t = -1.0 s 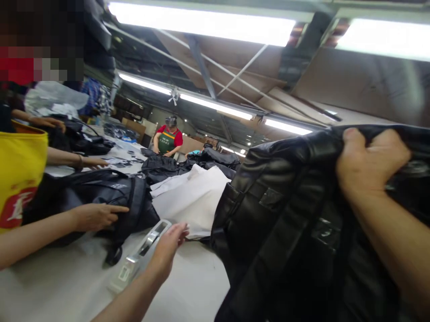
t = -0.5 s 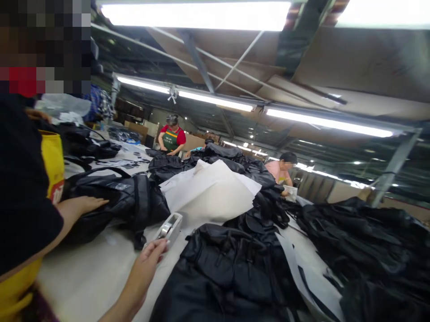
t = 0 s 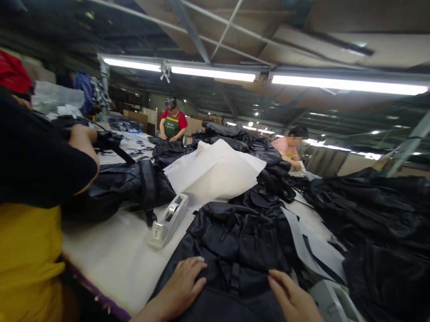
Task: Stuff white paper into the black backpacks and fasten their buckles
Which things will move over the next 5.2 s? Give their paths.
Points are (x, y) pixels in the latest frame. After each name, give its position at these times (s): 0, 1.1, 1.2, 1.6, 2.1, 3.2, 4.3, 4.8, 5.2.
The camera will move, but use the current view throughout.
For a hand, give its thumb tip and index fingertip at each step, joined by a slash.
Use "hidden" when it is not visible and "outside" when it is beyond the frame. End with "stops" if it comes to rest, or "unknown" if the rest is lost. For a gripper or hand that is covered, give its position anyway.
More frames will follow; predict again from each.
black backpack with front buckles: (232, 264) (229, 247) (230, 245) (232, 236) (230, 238) (231, 240) (228, 240) (231, 235) (232, 233)
left hand: (202, 278)/(207, 266) (228, 233)/(227, 229) (229, 233)/(229, 228) (232, 225)/(230, 219) (227, 228)/(229, 221) (226, 232)/(227, 227) (225, 229)/(227, 226) (222, 227)/(224, 225) (225, 223)/(226, 226)

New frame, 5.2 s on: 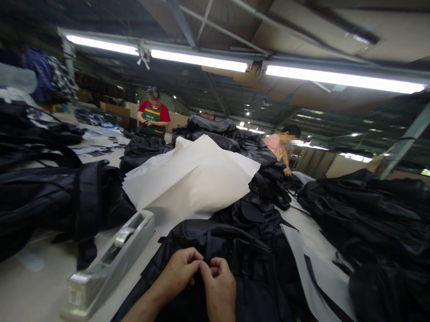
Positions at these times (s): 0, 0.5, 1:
right hand: (208, 262)/(209, 264) (211, 271)/(211, 273) (205, 272)/(206, 276)

